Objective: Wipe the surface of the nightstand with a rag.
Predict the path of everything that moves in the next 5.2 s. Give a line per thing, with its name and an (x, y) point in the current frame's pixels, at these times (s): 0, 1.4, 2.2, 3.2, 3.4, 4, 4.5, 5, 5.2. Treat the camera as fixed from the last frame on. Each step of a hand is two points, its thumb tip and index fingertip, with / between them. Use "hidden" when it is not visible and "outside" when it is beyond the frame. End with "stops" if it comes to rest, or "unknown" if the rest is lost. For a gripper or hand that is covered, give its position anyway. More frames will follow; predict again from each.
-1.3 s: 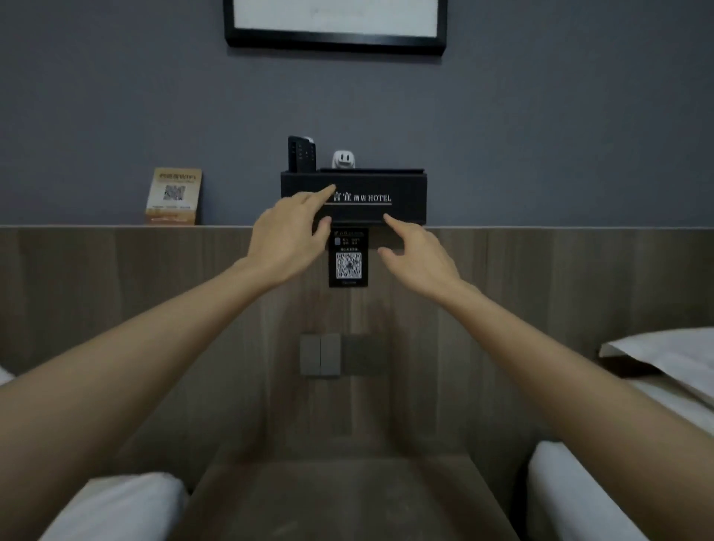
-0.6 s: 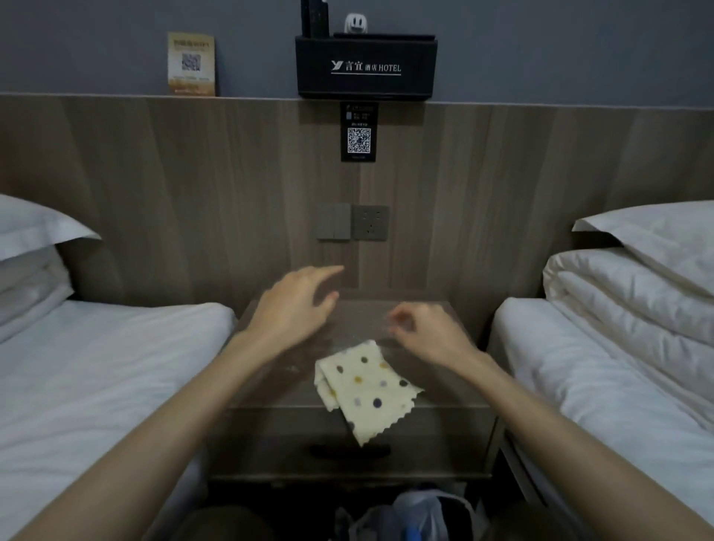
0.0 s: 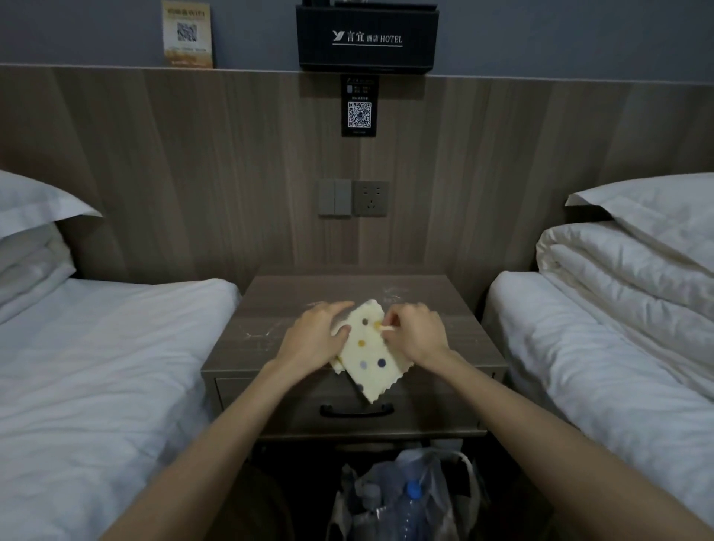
cream polka-dot rag: (368, 350) (386, 312) (397, 233) (387, 274) (394, 278) (401, 272) (407, 299) (427, 274) (425, 265)
left hand: (348, 325)/(353, 298) (345, 250)/(349, 246) (372, 214)/(370, 213) (342, 255)/(340, 259) (331, 272)/(330, 270) (330, 273)/(329, 272) (332, 271)/(330, 271) (351, 274)/(351, 260) (365, 284)/(365, 274)
right hand: (385, 330)/(383, 327) (439, 258)/(434, 253) (444, 227)/(439, 224) (385, 265)/(382, 258) (368, 281)/(370, 269) (380, 273)/(383, 264) (399, 301)/(393, 291) (432, 269)/(429, 268) (429, 261)/(427, 260)

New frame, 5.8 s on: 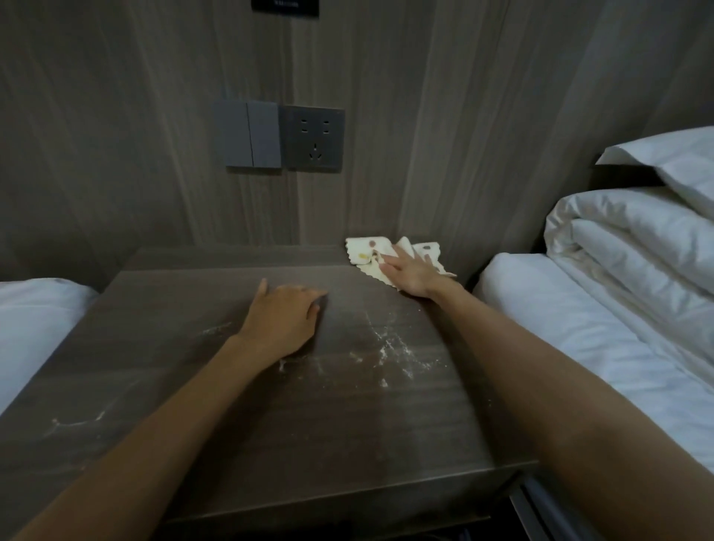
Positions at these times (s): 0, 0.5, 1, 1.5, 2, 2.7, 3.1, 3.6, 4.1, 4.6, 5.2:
cream polka-dot rag: (396, 261) (403, 322) (399, 453) (448, 389) (422, 493) (377, 316) (347, 423) (449, 362) (391, 458) (343, 257) (320, 250)
left hand: (316, 300)/(326, 284) (302, 339)/(313, 305) outside/(256, 469) outside/(252, 474) outside/(250, 473) (182, 539)/(200, 466) (181, 532)/(197, 466) (179, 539)/(196, 465) (185, 539)/(196, 461) (191, 419)/(181, 365) (197, 419)/(191, 366)
right hand: (382, 263)/(378, 255) (390, 331)/(376, 319) (392, 464)/(365, 439) (458, 399)/(426, 369) (417, 512)/(406, 496) (359, 315)/(353, 302) (339, 431)/(332, 406) (454, 364)/(440, 340) (390, 470)/(375, 443) (340, 253)/(332, 244) (305, 251)/(299, 249)

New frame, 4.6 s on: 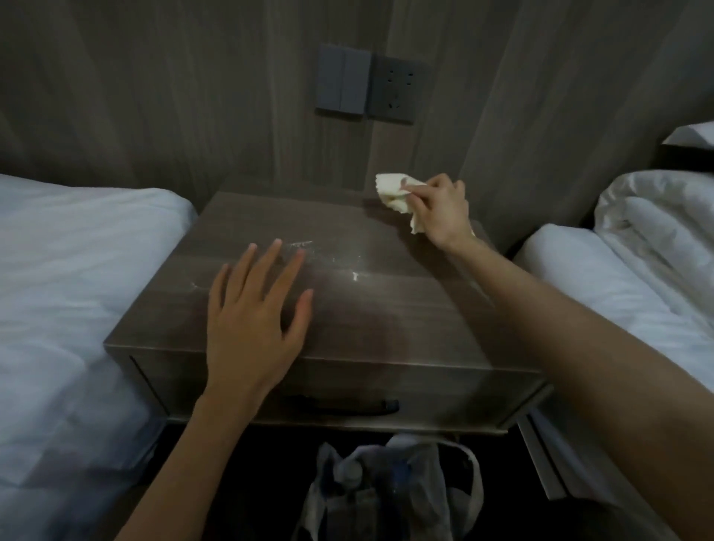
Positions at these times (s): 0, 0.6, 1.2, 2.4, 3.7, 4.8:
cream polka-dot rag: (411, 200) (382, 198) (388, 307) (464, 255) (362, 181) (327, 283)
left hand: (302, 290)/(293, 253) (303, 293)/(297, 257) (276, 298)/(275, 257) (261, 290)/(260, 252) (227, 258)/(213, 231) (193, 274)/(183, 251)
right hand: (410, 195)/(402, 187) (370, 196)/(363, 196) (360, 313)/(343, 300) (447, 253)/(442, 244) (355, 177)/(340, 175) (333, 286)/(289, 286)

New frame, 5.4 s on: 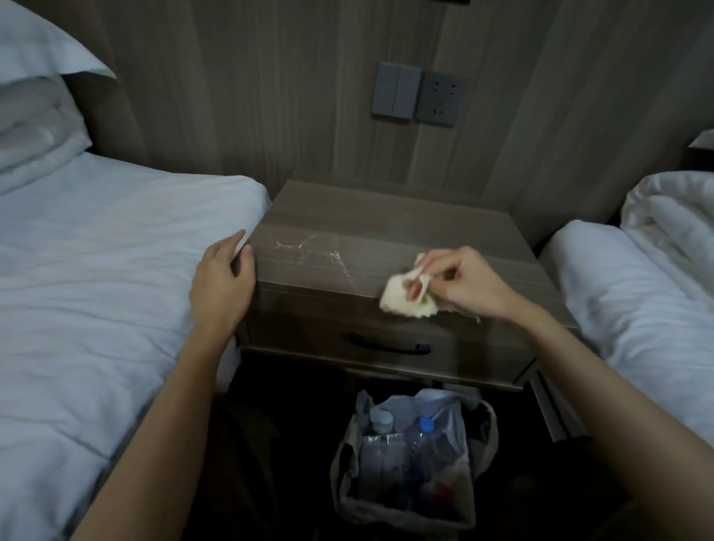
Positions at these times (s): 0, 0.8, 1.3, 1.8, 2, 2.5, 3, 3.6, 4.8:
cream polka-dot rag: (415, 292) (349, 177) (333, 183) (343, 253) (379, 292) (419, 318) (409, 291) (287, 197) (282, 234)
left hand: (245, 247)/(241, 231) (256, 229)/(257, 220) (257, 230)/(258, 219) (237, 237)/(239, 223) (242, 249)/(242, 234) (238, 264)/(238, 248) (238, 263)/(237, 247) (220, 243)/(218, 227) (222, 266)/(228, 256)
right hand: (424, 287)/(405, 291) (352, 180)/(338, 165) (337, 189)/(321, 185) (345, 254)/(321, 260) (373, 289)/(358, 302) (420, 306)/(402, 323) (421, 281)/(397, 294) (297, 198)/(277, 195) (292, 239)/(263, 237)

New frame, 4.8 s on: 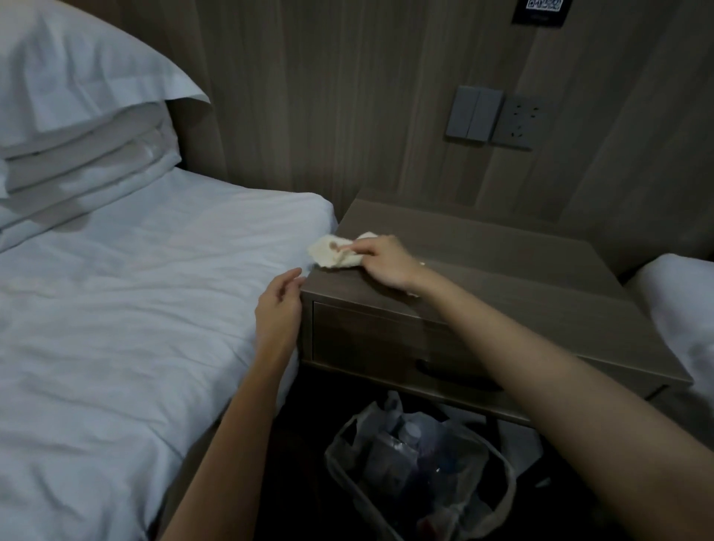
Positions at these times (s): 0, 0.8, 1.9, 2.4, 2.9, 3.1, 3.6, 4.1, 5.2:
cream polka-dot rag: (355, 252) (532, 315) (554, 325) (610, 321) (494, 320) (483, 354) (475, 427) (523, 412) (594, 344)
small trash bin with plastic liner and bottles: (418, 471) (418, 471) (427, 494) (458, 477) (444, 476) (445, 482) (445, 496) (481, 538) (481, 538)
left hand: (299, 281)/(304, 271) (335, 314)/(336, 289) (396, 459)/(383, 437) (418, 460)/(410, 441) (397, 447)/(392, 437) (399, 449)/(394, 438) (398, 440)/(386, 405) (448, 422)/(444, 354) (521, 233)/(503, 237)
right hand: (364, 258)/(336, 254) (549, 320)/(508, 309) (542, 317)/(515, 300) (611, 322)/(584, 297) (488, 322)/(461, 300) (481, 351)/(450, 344) (497, 435)/(478, 421) (523, 399)/(515, 389) (701, 239)/(681, 255)

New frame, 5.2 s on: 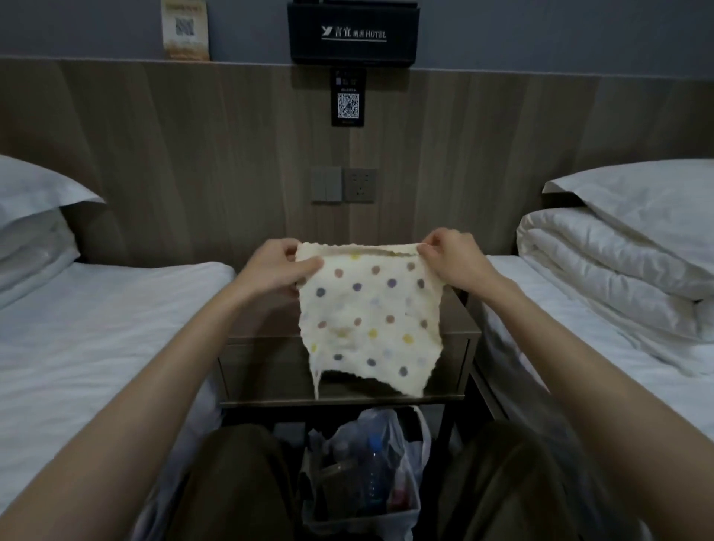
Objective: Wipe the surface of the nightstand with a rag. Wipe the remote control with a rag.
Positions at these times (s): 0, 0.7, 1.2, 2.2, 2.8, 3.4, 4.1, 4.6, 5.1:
cream polka-dot rag: (370, 315) (388, 257) (392, 230) (416, 206) (401, 257) stops
black hotel storage box with remotes: (354, 33) (354, 33) (354, 33) (354, 33) (354, 33) (350, 34) (331, 9) (305, 95) (298, 243)
left hand: (322, 260)/(316, 265) (358, 191)/(371, 197) (382, 200)/(373, 164) (373, 138)/(371, 125) (341, 55)/(328, 22) (319, 67)/outside (292, 52)/outside (257, 137)/(262, 55) (252, 288)/(262, 224)
right hand: (421, 245)/(420, 256) (394, 208)/(398, 190) (425, 177)/(444, 155) (420, 186)/(422, 178) (389, 82)/(397, 33) (386, 67)/(378, 2) (382, 51)/outside (369, 149)/(351, 62) (365, 282)/(337, 225)

